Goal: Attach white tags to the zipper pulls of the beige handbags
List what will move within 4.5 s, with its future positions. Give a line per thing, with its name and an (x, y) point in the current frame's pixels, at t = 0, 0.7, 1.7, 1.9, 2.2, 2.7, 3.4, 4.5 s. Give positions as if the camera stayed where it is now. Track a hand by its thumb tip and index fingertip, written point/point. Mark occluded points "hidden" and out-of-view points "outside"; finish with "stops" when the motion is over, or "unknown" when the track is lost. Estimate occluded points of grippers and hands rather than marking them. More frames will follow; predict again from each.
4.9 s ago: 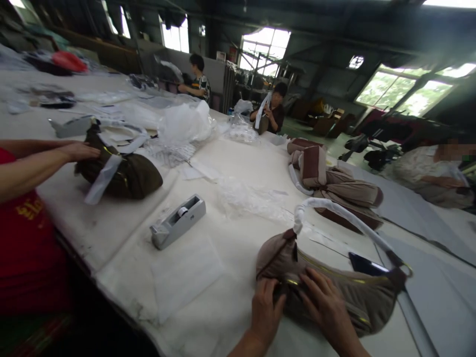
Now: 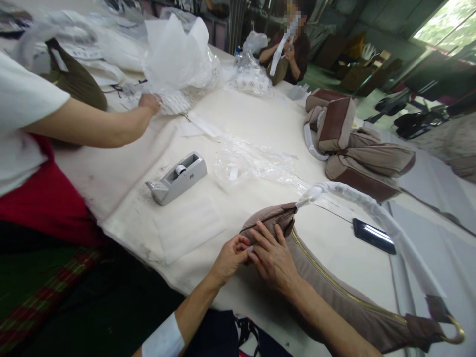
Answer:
beige handbag with white-wrapped handle: (324, 296) (323, 293) (311, 289) (312, 288) (313, 289) (314, 287) (312, 286) (318, 285)
small white paper tag: (248, 252) (247, 247) (239, 247) (241, 246) (240, 243) (241, 245) (240, 248) (247, 251)
left hand: (254, 251)/(249, 246) (249, 247)/(250, 250) (246, 246)/(245, 249) (246, 246)/(246, 250) (246, 247)/(246, 244) (247, 247)/(247, 244) (244, 250)/(244, 248) (250, 250)/(248, 252)
right hand: (252, 252)/(250, 249) (266, 247)/(258, 241) (250, 247)/(246, 251) (248, 247)/(248, 251) (251, 245)/(251, 251) (252, 243)/(250, 248) (252, 259)/(247, 255) (257, 261)/(249, 252)

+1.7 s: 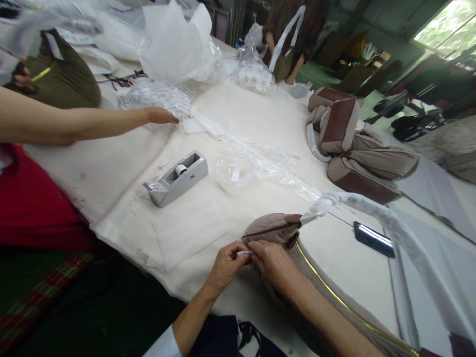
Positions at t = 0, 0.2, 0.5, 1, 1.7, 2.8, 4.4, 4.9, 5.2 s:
piece of clear tape: hidden hidden hidden hidden hidden hidden hidden (136, 197) (123, 221)
right hand: (255, 254)/(252, 258) (253, 255)/(254, 259) (257, 253)/(257, 259) (257, 251)/(255, 255) (257, 267)/(252, 262) (263, 271)/(255, 260) (149, 184)/(159, 187) (136, 195)/(142, 201) (132, 218)/(142, 222)

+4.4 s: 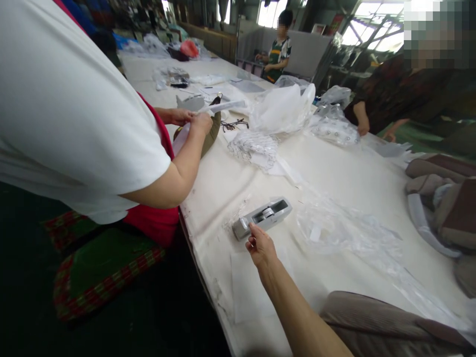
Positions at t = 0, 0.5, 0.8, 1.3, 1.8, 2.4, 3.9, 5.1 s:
piece of clear tape: hidden (236, 231) (228, 253) outside outside outside outside hidden
right hand: (250, 222)/(253, 226) (237, 229)/(240, 236) (235, 254)/(241, 261) outside outside outside outside outside/(338, 349)

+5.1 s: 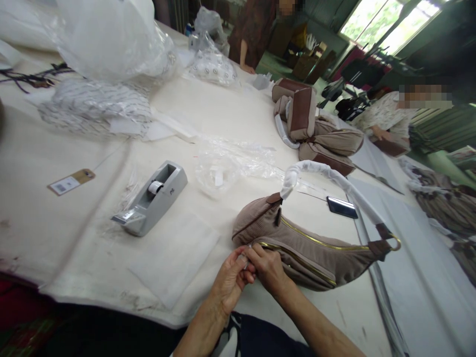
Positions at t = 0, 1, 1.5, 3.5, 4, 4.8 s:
beige handbag with white-wrapped handle: (306, 252) (313, 259) (313, 262) (265, 229) (307, 282) (310, 283)
small white paper tag: (244, 258) (246, 254) (250, 225) stops
small white paper tag: hidden hidden hidden (224, 184) (298, 259) (294, 257)
left hand: (248, 256)/(248, 248) (243, 251)/(246, 255) (241, 246)/(240, 242) (202, 190)/(212, 192) (290, 220)/(290, 223) (294, 222)/(292, 224)
right hand: (250, 256)/(244, 250) (282, 217)/(281, 212) (287, 227)/(283, 231) (223, 175)/(231, 184) (297, 252)/(297, 256) (293, 248)/(296, 256)

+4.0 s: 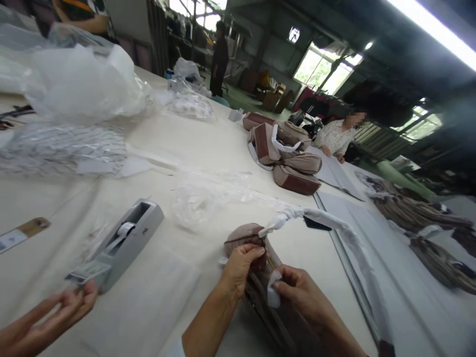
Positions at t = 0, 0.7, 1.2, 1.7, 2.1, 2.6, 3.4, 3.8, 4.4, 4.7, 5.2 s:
beige handbag with white-wrapped handle: (283, 312) (286, 313) (286, 314) (286, 314) (286, 312) (286, 310) (285, 304) (271, 300) (253, 303) (245, 297) (237, 289)
small white paper tag: (274, 289) (270, 286) (268, 287) (268, 287) (268, 287) (268, 283) (256, 255) (235, 267) (239, 244) (221, 248) (224, 250)
left hand: (263, 248)/(264, 251) (268, 249)/(267, 251) (267, 249)/(268, 251) (267, 249)/(267, 251) (266, 249)/(267, 251) (267, 250)/(267, 252) (259, 250)/(259, 251) (240, 261)/(240, 263) (243, 231)/(243, 244) (227, 236)/(228, 244) (225, 233)/(227, 235)

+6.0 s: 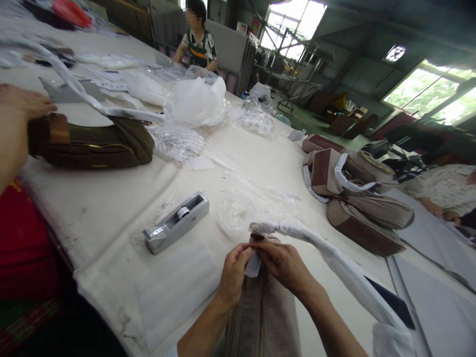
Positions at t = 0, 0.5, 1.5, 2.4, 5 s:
beige handbag with white-wrapped handle: (264, 317) (267, 315) (267, 303) (272, 302) hidden
small white paper tag: (254, 264) (247, 258) (248, 254) (255, 255) hidden
left hand: (254, 249)/(257, 247) (259, 253)/(259, 254) (255, 250)/(253, 248) (260, 253)/(259, 256) unknown
right hand: (263, 252)/(251, 245) (262, 252)/(259, 253) (259, 255)/(256, 256) (271, 261)/(264, 252) (140, 235)/(154, 238)

